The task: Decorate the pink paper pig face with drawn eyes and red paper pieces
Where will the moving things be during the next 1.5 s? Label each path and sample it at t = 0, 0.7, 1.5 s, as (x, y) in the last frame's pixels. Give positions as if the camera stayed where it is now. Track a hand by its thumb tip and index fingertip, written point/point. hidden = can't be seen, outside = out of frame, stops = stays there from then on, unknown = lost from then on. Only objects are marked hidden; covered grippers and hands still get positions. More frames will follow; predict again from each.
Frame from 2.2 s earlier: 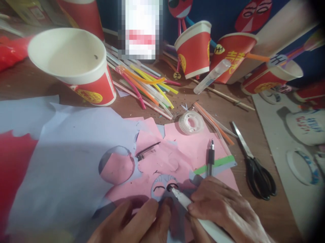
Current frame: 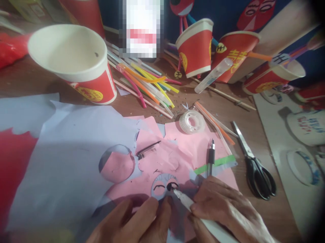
right hand: (184, 206)/(196, 219) (191, 204)/(197, 219) (190, 207)/(202, 229)

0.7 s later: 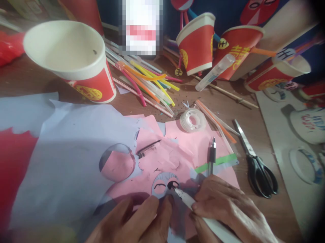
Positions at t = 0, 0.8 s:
right hand: (191, 202)/(198, 217) (191, 205)/(203, 227)

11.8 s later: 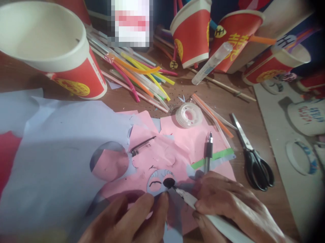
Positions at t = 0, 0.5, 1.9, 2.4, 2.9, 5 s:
white marker pen: (218, 222) (210, 225) (207, 222) hidden hidden (218, 241)
right hand: (195, 203)/(200, 218) (190, 203)/(197, 223) (181, 205)/(185, 218) unknown

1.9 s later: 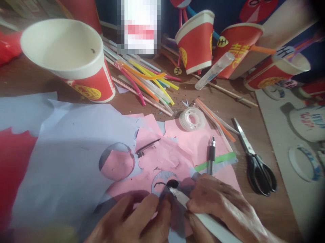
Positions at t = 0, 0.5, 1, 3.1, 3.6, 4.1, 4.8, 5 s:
white marker pen: (211, 223) hidden hidden (222, 239) (219, 239) (217, 238) stops

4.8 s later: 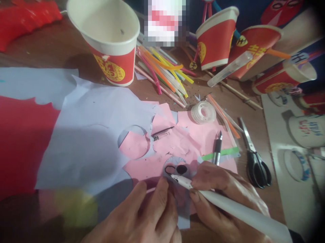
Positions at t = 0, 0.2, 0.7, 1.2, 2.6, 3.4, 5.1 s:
white marker pen: (229, 205) (229, 205) (233, 204) (238, 200) (234, 202) (230, 206) (230, 198)
right hand: (196, 186)/(198, 192) (198, 185)/(201, 193) (201, 185)/(203, 191) (201, 181)/(204, 186) (199, 182)/(202, 188) (194, 185)/(195, 190) (190, 177)/(196, 182)

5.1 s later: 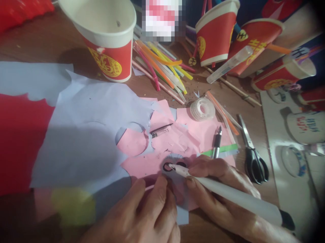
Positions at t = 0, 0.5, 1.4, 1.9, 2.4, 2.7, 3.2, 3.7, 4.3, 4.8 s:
white marker pen: (229, 193) (228, 194) (228, 195) (227, 199) (232, 198) (231, 202) (228, 198) (231, 198) (230, 202) (230, 201)
left hand: (173, 221)/(171, 210) (170, 216)/(169, 205) (170, 218)/(171, 208) (169, 215)/(168, 207) (171, 218)/(170, 207) (170, 218)/(171, 210) (173, 223)/(171, 212) (173, 218)/(171, 207) (170, 217)/(169, 209) (170, 216)/(171, 207)

